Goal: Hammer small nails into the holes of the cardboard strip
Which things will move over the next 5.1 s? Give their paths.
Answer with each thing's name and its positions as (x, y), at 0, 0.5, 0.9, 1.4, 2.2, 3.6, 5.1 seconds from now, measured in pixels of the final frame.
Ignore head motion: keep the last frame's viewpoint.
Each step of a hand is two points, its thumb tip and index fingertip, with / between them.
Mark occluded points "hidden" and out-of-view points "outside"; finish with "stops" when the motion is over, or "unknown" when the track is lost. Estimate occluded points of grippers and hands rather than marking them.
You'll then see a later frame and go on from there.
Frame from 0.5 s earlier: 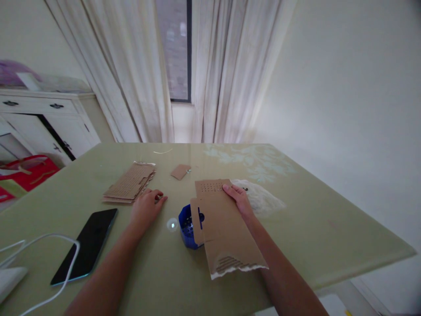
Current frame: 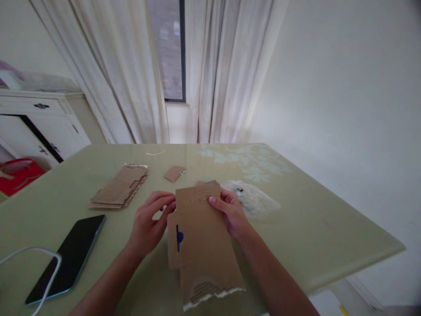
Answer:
perforated cardboard strip with torn end: (203, 241) (195, 257) (202, 259) (202, 263) (190, 259) (210, 226) (216, 238)
small blue plastic basket: (180, 237) (180, 237) (180, 237) (180, 237) (180, 237) (180, 237) (189, 236)
small metal nail: hidden hidden (201, 222) (193, 228) (193, 215) hidden hidden
left hand: (174, 204)/(178, 202) (177, 217)/(179, 235) (189, 228)/(186, 238) (184, 231)/(185, 236) (186, 217)/(191, 212) (151, 196)/(151, 199) (207, 200)/(218, 198)
right hand: (209, 200)/(205, 195) (206, 214)/(201, 210) (205, 217)/(200, 213) (202, 219)/(198, 212) (196, 218)/(195, 221) (217, 187)/(217, 193) (223, 190)/(214, 188)

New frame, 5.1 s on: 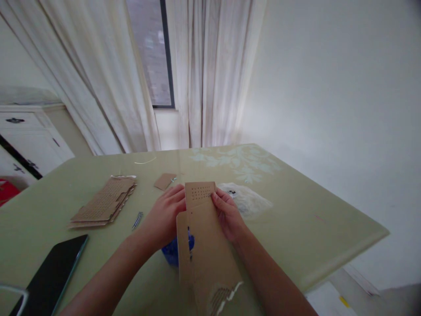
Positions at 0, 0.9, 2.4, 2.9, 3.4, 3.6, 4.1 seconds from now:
perforated cardboard strip with torn end: (207, 246) (203, 246) (190, 242) (193, 241) (197, 237) (190, 247) (192, 251)
small blue plastic basket: (176, 248) (157, 236) stops
small metal nail: hidden hidden (175, 183) (184, 192) (134, 214) (134, 215) hidden
left hand: (197, 206)/(208, 203) (191, 207)/(195, 205) (176, 186)/(182, 178) (173, 187)/(177, 188) (137, 216)/(133, 217) (137, 218)/(135, 215) (152, 200)/(148, 200)
right hand: (212, 195)/(204, 193) (209, 199)/(205, 202) (203, 198)/(201, 205) (203, 197)/(204, 207) (203, 199)/(202, 193) (195, 206)/(195, 201) (191, 208)/(202, 212)

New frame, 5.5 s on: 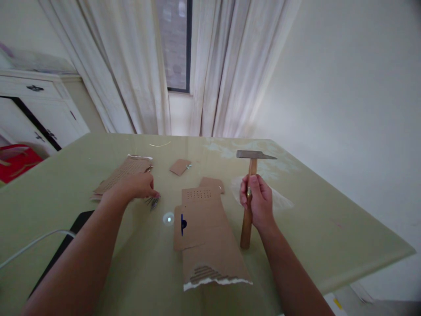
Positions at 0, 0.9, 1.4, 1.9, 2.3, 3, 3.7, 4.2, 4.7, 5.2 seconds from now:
perforated cardboard strip with torn end: (207, 235) (207, 235) (207, 235) (208, 236) (208, 236) (207, 238) (210, 243) stops
wooden-handled hammer: (250, 191) (247, 209) (236, 207) (235, 208) (233, 208) (234, 211) stops
left hand: (157, 195)/(148, 195) (177, 189)/(177, 190) (180, 196)/(183, 197) (180, 196)/(183, 196) (179, 195)/(182, 196) (178, 195)/(182, 198) (180, 197)/(183, 200) stops
right hand: (249, 175)/(242, 181) (240, 179)/(233, 179) (225, 188)/(226, 187) (219, 193)/(224, 189) (217, 196)/(222, 189) stops

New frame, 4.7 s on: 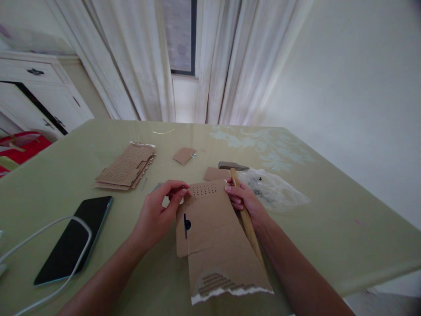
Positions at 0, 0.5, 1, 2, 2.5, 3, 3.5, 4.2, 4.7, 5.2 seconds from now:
perforated cardboard strip with torn end: (216, 241) (216, 240) (216, 240) (218, 237) (217, 236) (219, 230) (221, 231) (221, 231) (218, 235) (215, 242)
wooden-handled hammer: (243, 211) (243, 211) (243, 211) (242, 208) (236, 191) (233, 183) (229, 193) (231, 192) (232, 188) (252, 201)
left hand: (184, 190)/(187, 189) (184, 190)/(187, 189) (184, 189)/(186, 192) (188, 193)/(192, 194) (193, 192)/(197, 194) (193, 192)/(197, 194) (192, 194)/(196, 196) (198, 200)/(197, 188) (197, 205)/(196, 186) (156, 178)/(157, 178)
right hand: (224, 187)/(227, 182) (224, 188)/(227, 182) (224, 188)/(227, 183) (225, 185)/(226, 182) (226, 193)/(236, 201) (216, 186)/(224, 198) (218, 192)/(225, 203) (218, 193)/(223, 202) (217, 190)/(219, 197) (236, 175)/(223, 171)

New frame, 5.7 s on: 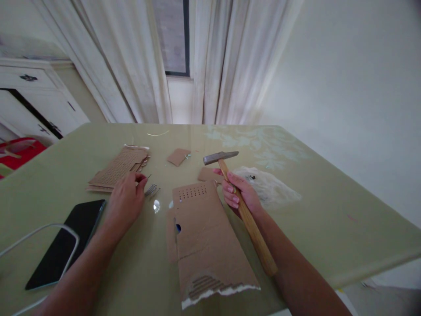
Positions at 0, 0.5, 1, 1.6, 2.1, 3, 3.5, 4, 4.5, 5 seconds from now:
perforated cardboard strip with torn end: (205, 242) (205, 242) (205, 242) (207, 240) (210, 232) (214, 236) (216, 236) (209, 242) (204, 252) (201, 253)
wooden-handled hammer: (241, 206) (237, 205) (237, 205) (245, 203) (247, 223) (244, 254) (246, 253) (247, 201) (242, 206) (234, 214)
small metal nail: (148, 177) (182, 194) (182, 195) (180, 195) (177, 203) (172, 211) (176, 209) (180, 207) (183, 205) (183, 205)
left hand: (146, 181)/(147, 181) (178, 194)/(178, 194) (179, 195)/(181, 195) (182, 195)/(185, 195) (185, 194)/(189, 194) (189, 198)/(193, 199) (197, 209)/(194, 191) (193, 213)/(195, 192) (156, 187)/(154, 189) (156, 189)/(155, 192)
right hand: (225, 173)/(215, 170) (220, 176)/(212, 174) (220, 176)/(212, 174) (226, 176)/(216, 176) (202, 191)/(221, 212) (200, 202)/(216, 223) (201, 207)/(219, 228) (221, 171)/(215, 173) (227, 172)/(218, 171) (211, 187)/(208, 181)

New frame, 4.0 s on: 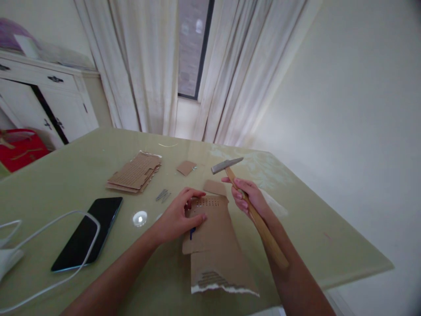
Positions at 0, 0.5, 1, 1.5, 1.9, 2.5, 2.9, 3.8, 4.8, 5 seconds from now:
perforated cardboard strip with torn end: (214, 244) (209, 253) (208, 253) (204, 258) (203, 259) (204, 260) (204, 261) (205, 260) (213, 248) (214, 246)
wooden-handled hammer: (250, 207) (242, 215) (236, 221) (234, 223) (233, 223) (233, 223) (233, 223) (233, 223) (259, 238) (265, 224)
small metal nail: hidden hidden (168, 194) (184, 198) (194, 203) (195, 203) (197, 204) (198, 205) (201, 205) (202, 205)
left hand: (205, 216)/(206, 199) (168, 192)/(164, 194) (167, 194)/(164, 197) (186, 189)/(183, 191) (193, 202)/(192, 203) (194, 203)/(193, 204) (195, 204)/(195, 206) (197, 204)/(196, 206) (200, 205)/(201, 207) (201, 205)/(202, 206)
right hand: (232, 182)/(224, 184) (231, 185)/(223, 184) (219, 195)/(214, 191) (215, 200)/(210, 193) (213, 201)/(208, 194) (213, 201)/(208, 195) (213, 201)/(208, 195) (214, 200)/(208, 195) (224, 207)/(237, 223) (228, 200)/(238, 216)

